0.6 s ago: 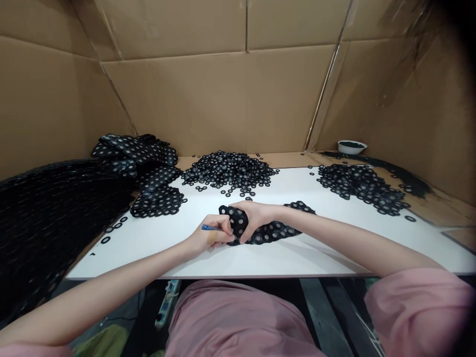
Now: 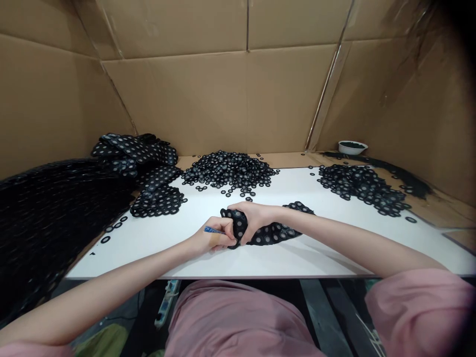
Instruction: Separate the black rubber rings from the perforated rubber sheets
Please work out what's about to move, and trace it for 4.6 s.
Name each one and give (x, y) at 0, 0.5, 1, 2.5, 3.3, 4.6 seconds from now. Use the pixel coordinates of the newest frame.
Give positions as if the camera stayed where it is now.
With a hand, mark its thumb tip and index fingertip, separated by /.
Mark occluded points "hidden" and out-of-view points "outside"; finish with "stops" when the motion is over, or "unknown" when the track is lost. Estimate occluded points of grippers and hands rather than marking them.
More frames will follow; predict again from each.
blue craft knife: (218, 232) (214, 227) (219, 235) (201, 212) (208, 214) (207, 220)
left hand: (237, 242)/(227, 239) (235, 236)/(224, 233) (237, 241)/(229, 241) (218, 214)/(210, 214) (222, 218)/(216, 219) (223, 225)/(215, 227)
right hand: (244, 247)/(238, 221) (243, 245)/(233, 223) (243, 245)/(236, 221) (227, 216)/(227, 214) (232, 216)/(229, 216) (229, 226)/(233, 220)

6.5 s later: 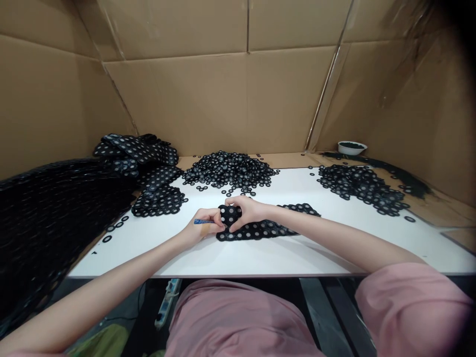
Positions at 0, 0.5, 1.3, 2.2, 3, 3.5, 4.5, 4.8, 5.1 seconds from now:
left hand: (226, 228)/(216, 228) (226, 232)/(217, 230) (223, 228)/(214, 231) (226, 234)/(217, 235) (226, 229)/(216, 230) (227, 230)/(218, 230) (222, 212)/(216, 210) (224, 218)/(215, 219) (223, 216)/(215, 218)
right hand: (231, 232)/(225, 211) (231, 233)/(225, 212) (232, 235)/(222, 208) (232, 236)/(224, 212) (232, 234)/(228, 212) (230, 234)/(230, 212) (231, 231)/(222, 199) (231, 232)/(221, 203) (231, 231)/(222, 203)

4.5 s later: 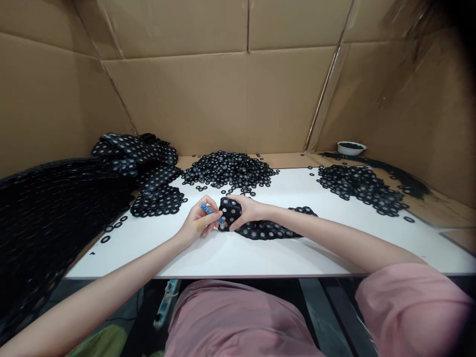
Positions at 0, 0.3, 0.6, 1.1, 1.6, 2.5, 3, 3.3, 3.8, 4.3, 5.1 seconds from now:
blue craft knife: (213, 214) (213, 217) (212, 216) (213, 221) (210, 217) (200, 205) (209, 208) (210, 206) stops
left hand: (222, 213)/(216, 210) (224, 218)/(215, 220) (223, 216)/(215, 218) (224, 221)/(217, 223) (222, 217)/(213, 218) (210, 204)/(202, 205) (219, 207)/(212, 210) (219, 206)/(211, 207) (218, 206)/(211, 208) (220, 207)/(213, 207) (217, 204)/(210, 204)
right hand: (231, 232)/(222, 199) (231, 232)/(221, 203) (231, 231)/(222, 203) (230, 231)/(222, 206) (231, 231)/(222, 202) (226, 210)/(230, 212) (228, 215)/(230, 212) (230, 214)/(230, 212) stops

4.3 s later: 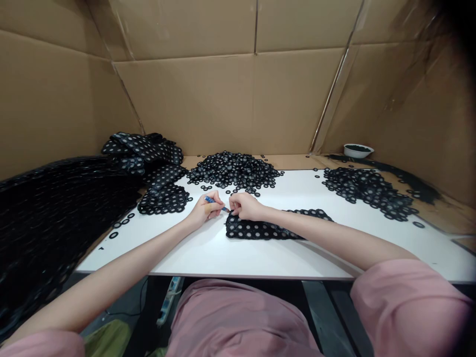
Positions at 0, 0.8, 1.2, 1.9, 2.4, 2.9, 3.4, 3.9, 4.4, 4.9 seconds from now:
right hand: (239, 213)/(235, 212) (237, 213)/(236, 211) (237, 213)/(236, 211) (238, 213)/(236, 212) (238, 213)/(236, 212) (231, 222)/(232, 213) stops

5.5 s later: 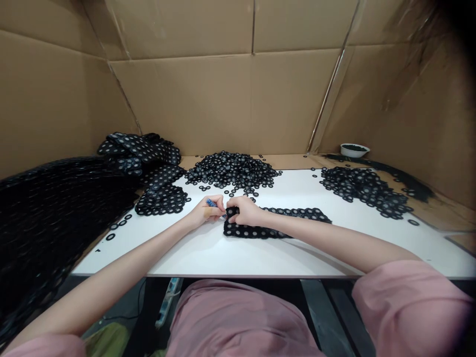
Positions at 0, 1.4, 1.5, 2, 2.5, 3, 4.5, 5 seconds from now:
black perforated rubber sheet: (272, 227) (280, 223) stops
blue craft knife: (216, 207) (185, 198) (184, 199) (201, 213) (207, 220) (208, 225) (207, 226) (193, 211)
left hand: (226, 212)/(220, 212) (214, 201)/(197, 201) (214, 201)/(197, 202) (219, 213)/(212, 215) (221, 221)/(218, 224) (224, 226)/(219, 232) (224, 233)/(218, 236) (211, 212)/(207, 211)
right hand: (230, 220)/(228, 215) (230, 221)/(224, 213) (230, 221)/(225, 214) (230, 221)/(226, 217) (232, 235)/(229, 220) (232, 234)/(229, 220) (231, 240)/(226, 218) (230, 242)/(227, 220)

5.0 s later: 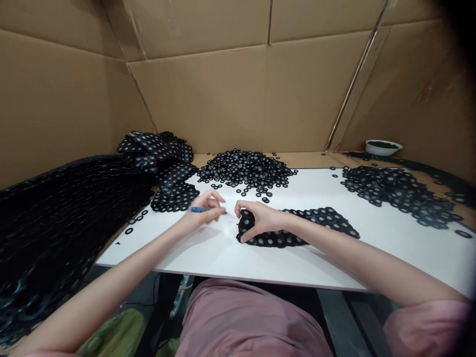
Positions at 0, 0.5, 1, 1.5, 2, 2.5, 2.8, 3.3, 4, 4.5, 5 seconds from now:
black perforated rubber sheet: (297, 226) (285, 236) (246, 251) (250, 255) (252, 250) stops
blue craft knife: (207, 210) (169, 193) (180, 191) stops
left hand: (224, 211)/(220, 210) (170, 189)/(182, 189) (181, 182)/(185, 183) (249, 214)/(245, 204) (255, 212)/(248, 196) (257, 209)/(253, 195) (257, 208)/(252, 199) (258, 208)/(251, 202) (259, 208)/(252, 205) (255, 206)/(253, 203) (259, 206)/(255, 211)
right hand: (244, 243)/(240, 219) (227, 227)/(228, 229) (191, 316)/(192, 304) (224, 337)/(215, 328) (258, 207)/(256, 197) (262, 206)/(262, 194) (262, 206)/(264, 196) (261, 206)/(258, 200) (260, 207)/(257, 202) (260, 202)/(256, 200) (256, 201)/(254, 201)

